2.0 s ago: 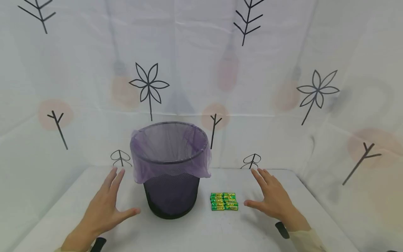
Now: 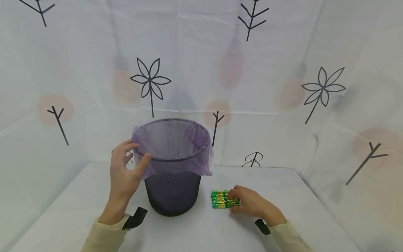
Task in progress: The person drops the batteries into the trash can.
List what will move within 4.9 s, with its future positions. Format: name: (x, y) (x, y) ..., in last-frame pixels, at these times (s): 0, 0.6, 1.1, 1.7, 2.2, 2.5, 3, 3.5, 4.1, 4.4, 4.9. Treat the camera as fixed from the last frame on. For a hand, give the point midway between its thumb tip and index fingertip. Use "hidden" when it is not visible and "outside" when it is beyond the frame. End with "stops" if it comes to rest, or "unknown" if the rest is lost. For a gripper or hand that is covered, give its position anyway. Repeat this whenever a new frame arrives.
green and gold battery: (232, 206) (232, 206) (231, 208) (230, 210) (229, 213) (229, 214) (231, 214) (228, 190) (215, 149) (196, 137) (173, 135)
right hand: (234, 207) (235, 208) (235, 210) (235, 213) (234, 217) (234, 218) (236, 217) (234, 194) (220, 153) (203, 142) (178, 139)

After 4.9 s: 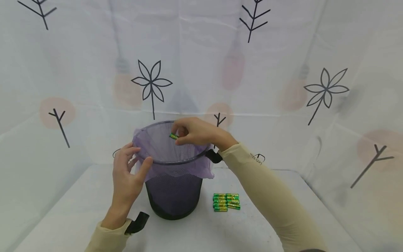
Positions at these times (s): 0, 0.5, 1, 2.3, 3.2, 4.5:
green and gold battery: (174, 137) (172, 148) (173, 157) hidden hidden hidden
right hand: (180, 141) (177, 152) (176, 151) (225, 163) (232, 201) (237, 211)

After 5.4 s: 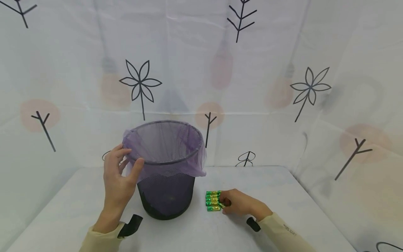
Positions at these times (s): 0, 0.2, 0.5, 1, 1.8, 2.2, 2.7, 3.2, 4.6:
green and gold battery: (224, 206) (223, 206) (225, 199) (224, 159) (178, 136) (165, 140) (164, 146) hidden hidden
right hand: (227, 210) (227, 209) (229, 202) (228, 163) (183, 138) (170, 142) (168, 149) (169, 148) (217, 177)

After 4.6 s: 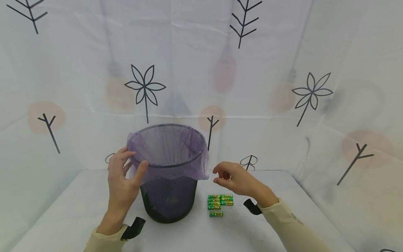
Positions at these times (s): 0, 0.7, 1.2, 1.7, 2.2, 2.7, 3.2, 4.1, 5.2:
green and gold battery: (216, 214) (216, 214) (214, 213) (213, 214) (214, 217) (213, 220) (213, 216) (211, 157) (172, 144)
right hand: (220, 179) (215, 208) (215, 214) (215, 217) (215, 221) (216, 224) (218, 221) (215, 161) (175, 147)

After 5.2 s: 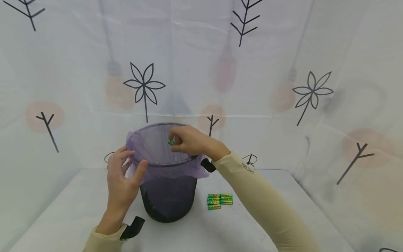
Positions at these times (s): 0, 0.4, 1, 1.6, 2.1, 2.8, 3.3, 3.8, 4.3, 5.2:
right hand: (175, 146) (170, 147) (169, 149) (188, 139) (217, 159) (216, 190) (214, 200) (214, 205) (215, 206) (217, 209)

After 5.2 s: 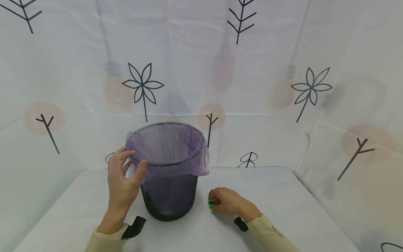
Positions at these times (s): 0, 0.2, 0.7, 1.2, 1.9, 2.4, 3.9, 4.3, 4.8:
green and gold battery: (213, 205) (213, 206) (213, 208) (211, 212) (209, 199) (209, 169) (170, 141) hidden hidden
right hand: (217, 207) (218, 209) (219, 213) (216, 216) (214, 202) (213, 173) (174, 142) (173, 142) (183, 135)

